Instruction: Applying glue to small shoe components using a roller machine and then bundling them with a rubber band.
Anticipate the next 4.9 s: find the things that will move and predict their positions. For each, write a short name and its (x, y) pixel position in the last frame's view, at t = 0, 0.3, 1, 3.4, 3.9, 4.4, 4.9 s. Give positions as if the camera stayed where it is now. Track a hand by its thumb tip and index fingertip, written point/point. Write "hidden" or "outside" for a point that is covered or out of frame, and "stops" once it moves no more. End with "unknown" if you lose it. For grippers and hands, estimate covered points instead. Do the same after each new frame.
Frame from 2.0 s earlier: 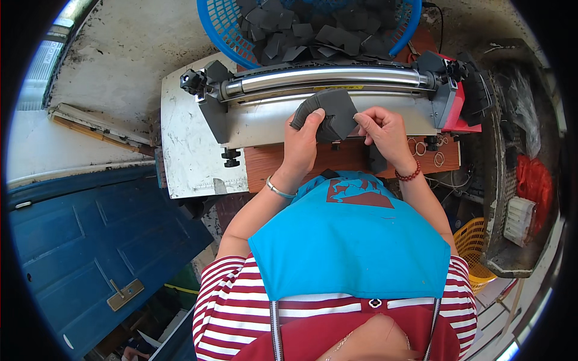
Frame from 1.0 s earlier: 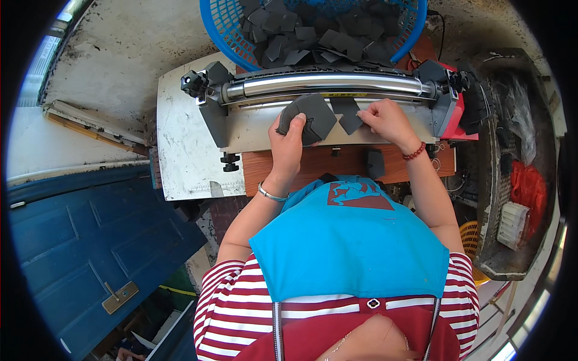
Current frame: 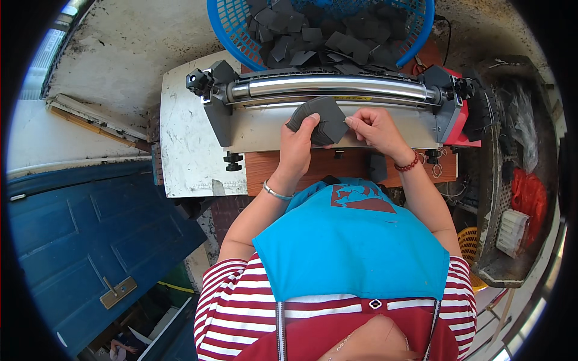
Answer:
right hand: (348, 119)/(353, 130) (364, 117)/(370, 128) (361, 118)/(372, 131) (356, 110)/(366, 126) (356, 105)/(361, 123) (358, 107)/(360, 124) (354, 115)/(357, 120)

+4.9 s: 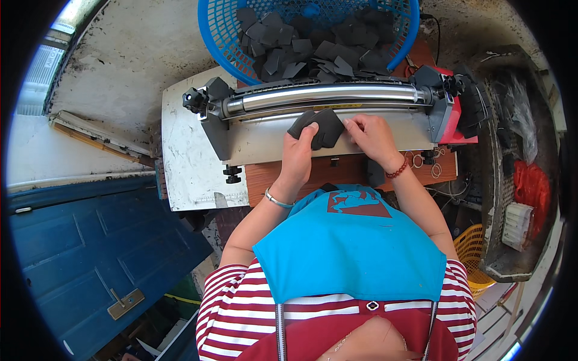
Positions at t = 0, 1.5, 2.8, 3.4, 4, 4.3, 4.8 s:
stack of dark gray shoe pieces: (319, 127) (314, 139) (323, 131) (318, 131) (312, 129) (322, 129) (327, 129)
left hand: (314, 125)/(322, 118) (304, 132)/(313, 129) (317, 126)/(326, 118) (312, 128)/(321, 121) (311, 125)/(321, 119) (323, 126)/(331, 122) (313, 124)/(327, 129)
right hand: (346, 122)/(350, 127) (316, 76)/(310, 70) (349, 128)/(351, 130) (358, 117)/(367, 131) (354, 124)/(362, 136) (341, 128)/(346, 138) (348, 127)/(349, 143)

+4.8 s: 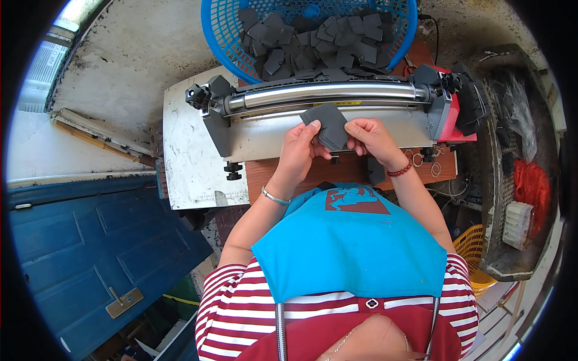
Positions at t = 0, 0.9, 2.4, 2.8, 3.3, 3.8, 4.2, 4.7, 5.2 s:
left hand: (313, 121)/(327, 126) (305, 126)/(317, 134) (306, 125)/(319, 130) (309, 125)/(316, 128) (303, 124)/(309, 131) (308, 125)/(314, 132) (331, 149)/(336, 154) (364, 184)/(362, 175) (365, 182)/(357, 179)
right hand: (347, 124)/(348, 140) (346, 126)/(354, 139) (347, 124)/(355, 136) (352, 119)/(354, 132) (352, 126)/(358, 139) (341, 129)/(349, 142) (369, 121)/(371, 133) (376, 176)/(383, 174) (371, 177)/(378, 172)

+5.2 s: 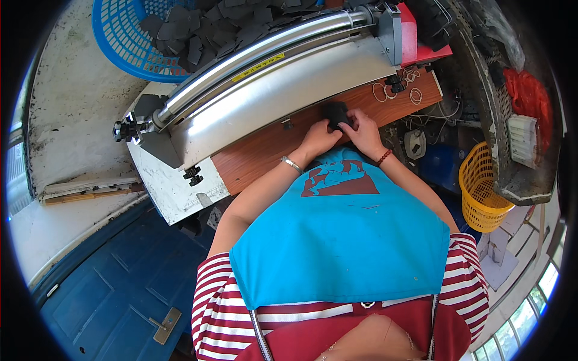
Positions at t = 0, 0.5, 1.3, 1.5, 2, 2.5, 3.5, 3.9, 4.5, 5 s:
stack of dark gray shoe pieces: (337, 116) (345, 118) (329, 105) (316, 112) (278, 95) (259, 98) (234, 107) (240, 104) (228, 109) (240, 105)
left hand: (337, 132)/(329, 131) (337, 121)/(337, 117) (330, 109)/(316, 98) (319, 103)/(324, 83) (277, 92)/(275, 78) (257, 97)/(254, 85) (230, 104)/(229, 90) (232, 103)/(226, 85) (227, 106)/(220, 91) (234, 102)/(229, 85)
right hand: (342, 125)/(349, 117) (353, 125)/(350, 113) (339, 112)/(334, 95) (337, 108)/(324, 105) (311, 95)/(311, 79) (296, 90)/(299, 91) (290, 81)/(310, 87) (270, 90)/(283, 99) (290, 89)/(305, 96) (267, 93)/(281, 102)

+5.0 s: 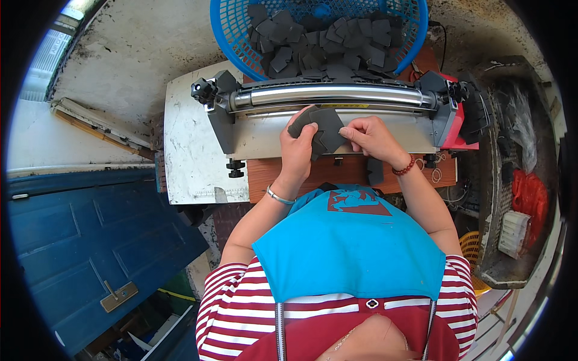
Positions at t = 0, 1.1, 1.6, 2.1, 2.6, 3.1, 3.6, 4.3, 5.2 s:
right hand: (341, 131)/(347, 143) (344, 129)/(353, 144) (341, 127)/(351, 139) (347, 128)/(353, 145) (351, 121)/(359, 137) (348, 131)/(358, 146) (361, 129)/(368, 143) (351, 121)/(359, 135) (356, 117)/(364, 133)

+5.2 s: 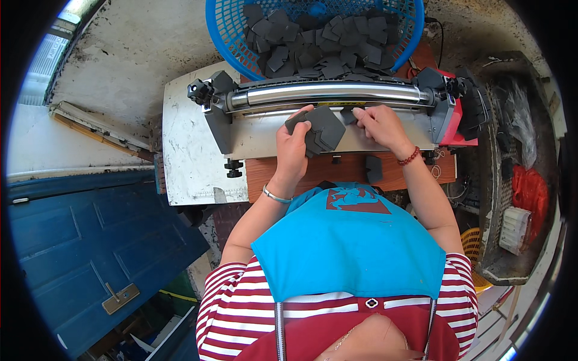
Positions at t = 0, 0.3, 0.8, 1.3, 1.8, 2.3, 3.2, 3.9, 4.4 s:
stack of dark gray shoe pieces: (317, 128) (319, 128) (323, 126) (323, 128) (324, 129) (317, 127) (340, 124) (333, 119) (323, 124)
left hand: (307, 123)/(312, 108) (308, 124)/(312, 109) (315, 121)/(315, 106) (313, 121)/(318, 106) (321, 120)/(330, 112) (312, 120)/(322, 112) (336, 123)/(338, 125) (329, 117)/(334, 117) (313, 121)/(323, 123)
right hand: (353, 115)/(361, 130) (343, 128)/(353, 143) (347, 120)/(354, 134) (345, 123)/(354, 137) (340, 124)/(353, 133) (346, 129)/(350, 135) (353, 129)/(347, 136) (356, 126)/(355, 133) (351, 116)/(357, 130)

